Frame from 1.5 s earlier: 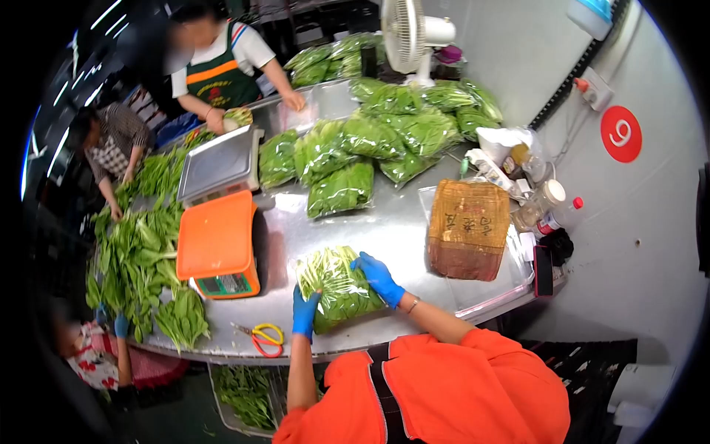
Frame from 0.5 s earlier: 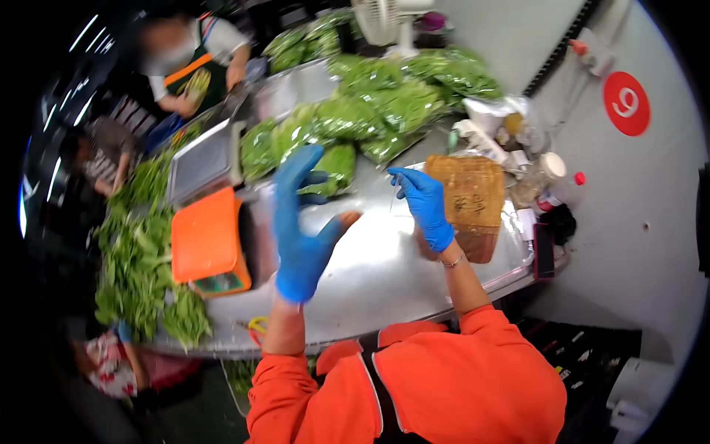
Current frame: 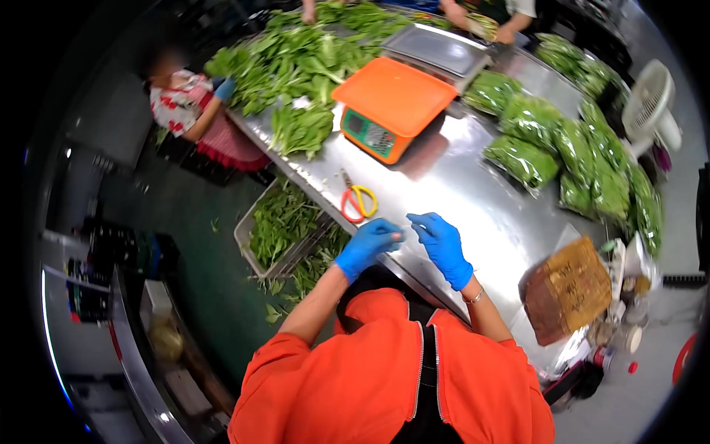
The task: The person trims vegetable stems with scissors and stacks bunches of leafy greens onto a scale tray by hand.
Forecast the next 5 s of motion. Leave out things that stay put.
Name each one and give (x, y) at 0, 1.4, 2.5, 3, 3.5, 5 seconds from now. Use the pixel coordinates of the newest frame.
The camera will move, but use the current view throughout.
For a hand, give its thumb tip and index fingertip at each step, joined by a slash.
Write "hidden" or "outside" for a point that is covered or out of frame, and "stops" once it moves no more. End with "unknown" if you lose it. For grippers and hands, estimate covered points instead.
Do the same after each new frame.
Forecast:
large bunch of leafy greens: (301, 128) (303, 129) (310, 122) (304, 124) (301, 113) (316, 120)
left hand: (399, 234)/(399, 230) (288, 137)/(285, 130) (302, 137)/(292, 132) (296, 139)/(301, 143) (296, 136)/(300, 131) (300, 133)/(302, 135)
right hand: (418, 231)/(414, 216) (287, 140)/(293, 149) (307, 146)/(322, 139) (311, 142)/(323, 137) (299, 134)/(307, 127) (305, 131)/(299, 132)

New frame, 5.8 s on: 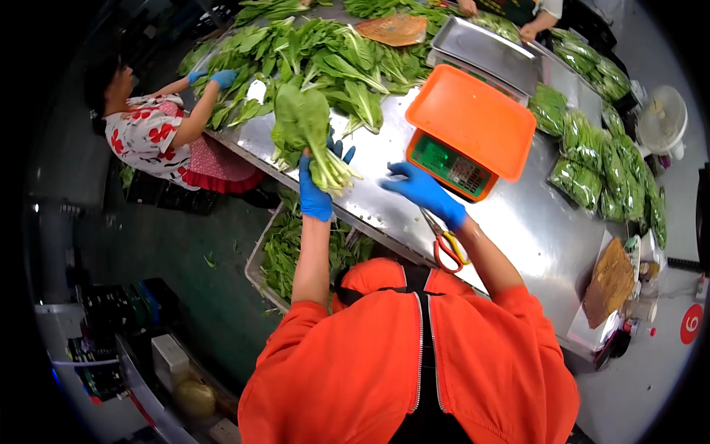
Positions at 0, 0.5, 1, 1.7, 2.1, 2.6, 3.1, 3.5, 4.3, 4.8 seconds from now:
red and yellow handled scissors: (442, 240) (437, 233) (338, 205) (312, 227) (312, 219) (305, 208) (308, 204) (312, 197) (310, 202) (295, 195)
large bunch of leafy greens: (308, 135) (289, 131) (260, 142) (229, 171) (228, 178) (240, 174) (244, 170) (250, 165) (257, 160) (271, 151)
left hand: (303, 150)/(323, 136) (282, 144)/(304, 128) (258, 157)/(276, 135) (237, 189)/(245, 163) (230, 196)/(239, 172) (238, 189)/(249, 166) (239, 186)/(251, 161) (248, 180)/(259, 155) (241, 173)/(257, 150) (256, 160)/(273, 138)
right hand: (383, 184)/(392, 166) (445, 250)/(447, 225) (359, 210)/(368, 184) (339, 224)/(342, 203) (336, 217)/(343, 196) (331, 207)/(338, 184) (338, 205)/(342, 187) (338, 199)/(343, 178) (334, 207)/(339, 181) (325, 195)/(330, 169)

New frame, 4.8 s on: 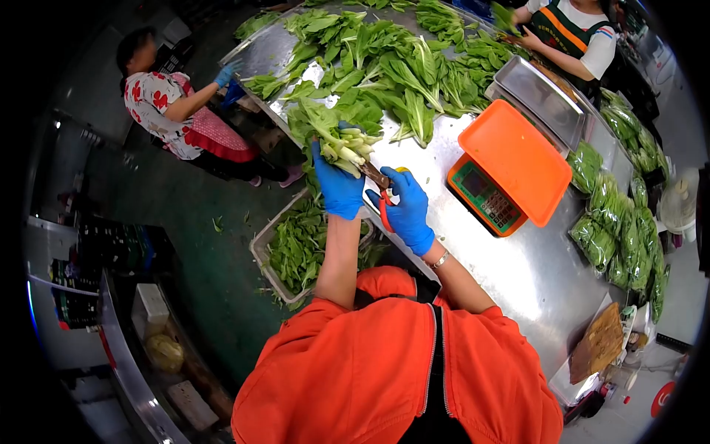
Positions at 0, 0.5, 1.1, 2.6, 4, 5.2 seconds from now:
red and yellow handled scissors: (383, 186) (389, 182) (392, 178) (393, 183) (402, 187) (511, 280)
large bunch of leafy greens: (331, 135) (326, 118) (329, 120) (330, 120) (327, 117) (361, 127)
left hand: (313, 139)/(336, 124) (301, 127)/(322, 107) (307, 126)/(328, 109) (308, 129)/(329, 107) (322, 129)/(343, 110) (353, 139)/(373, 121)
right hand: (372, 193)/(385, 170) (379, 189)/(392, 168) (383, 183)/(395, 165) (379, 192)/(391, 175) (383, 201)/(395, 180) (509, 291)/(519, 278)

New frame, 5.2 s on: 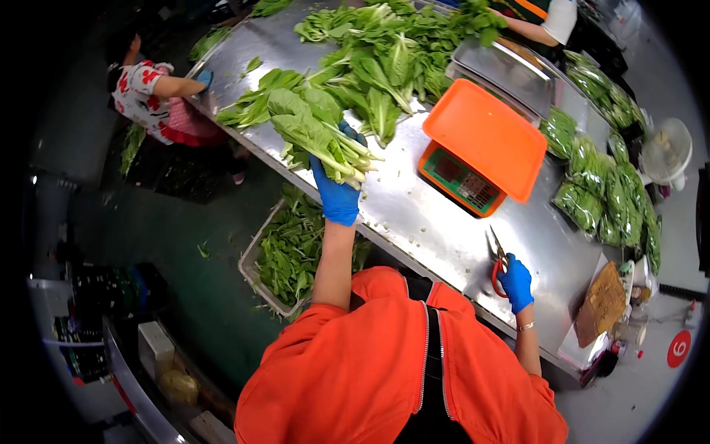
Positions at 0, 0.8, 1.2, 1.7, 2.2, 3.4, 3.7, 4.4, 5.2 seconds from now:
red and yellow handled scissors: (500, 260) (522, 281) stops
large bunch of leafy greens: (317, 135) (384, 134) (394, 133) (420, 109) (489, 127) (495, 125) (500, 133) (505, 124) (517, 142)
left hand: (311, 149)/(329, 126) (379, 156)/(396, 129) (384, 154)/(400, 138) (441, 135)/(433, 118) (474, 132)/(470, 132) (487, 133)/(490, 124) (480, 131)/(483, 130) (503, 144)/(506, 130) (502, 151)/(496, 127)
right hand: (499, 270)/(508, 256) (434, 156)/(436, 136) (427, 167)/(430, 150) (430, 169)/(439, 127) (500, 138)/(491, 136) (504, 147)/(504, 136) (518, 157)/(519, 150) (508, 147)/(511, 138) (529, 161)/(543, 156)

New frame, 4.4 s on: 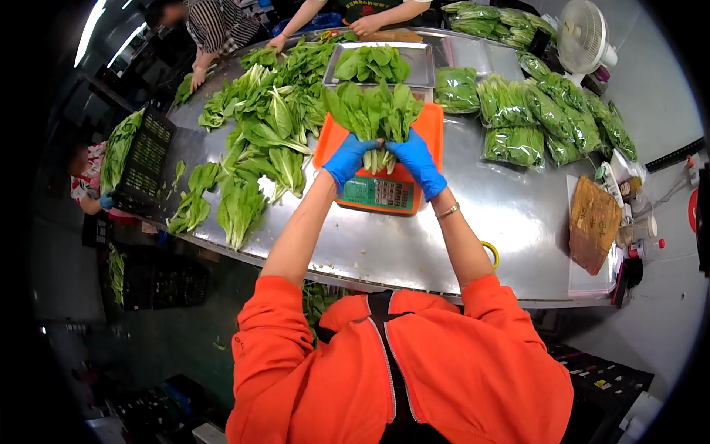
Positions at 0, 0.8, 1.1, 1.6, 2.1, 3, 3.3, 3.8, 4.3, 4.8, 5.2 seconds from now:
large bunch of leafy greens: (375, 122) (401, 129) (406, 128) (393, 126) (394, 129) (398, 129) (397, 129) (399, 118) (401, 122) (399, 132) (399, 132)
left hand: (381, 141)/(381, 125) (392, 146)/(378, 126) (396, 147)/(368, 125) (385, 142)/(369, 123) (377, 149)/(365, 131) (410, 153)/(365, 115) (405, 149)/(361, 118) (401, 140)/(368, 113) (406, 150)/(373, 122) (257, 236)/(219, 225) (249, 229)/(223, 214)
right hand: (387, 141)/(391, 130) (418, 140)/(435, 126) (432, 150)/(449, 130) (410, 145)/(418, 146) (411, 147)/(428, 156) (428, 148)/(432, 151) (423, 156)/(435, 145) (402, 157)/(406, 152) (414, 154)/(421, 156) (386, 210)/(385, 216) (402, 234)/(403, 227)

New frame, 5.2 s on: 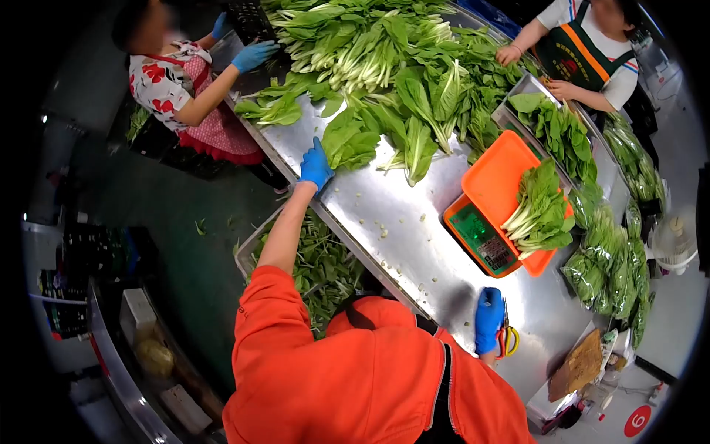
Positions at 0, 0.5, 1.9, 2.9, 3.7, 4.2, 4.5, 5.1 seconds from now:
red and yellow handled scissors: (507, 331) (504, 328) (455, 234) (454, 232) (427, 255) (406, 257) (414, 264) (434, 267)
small bunch of leafy greens: (347, 141) (335, 140) (418, 179) (433, 191) (391, 203) (335, 219) (318, 213) (376, 201)
left hand: (333, 172)/(315, 138) (326, 161)/(350, 157) (433, 216)/(433, 206) (425, 219)/(443, 211) (387, 213)/(414, 205) (337, 228)/(359, 221) (334, 232)/(350, 230) (376, 238)/(386, 243)
right hand: (482, 295)/(486, 289) (502, 335)/(517, 320) (448, 254)/(463, 236) (452, 257)/(465, 238) (424, 284)/(439, 261) (399, 285)/(411, 263) (409, 300)/(416, 272) (432, 304)/(430, 282)

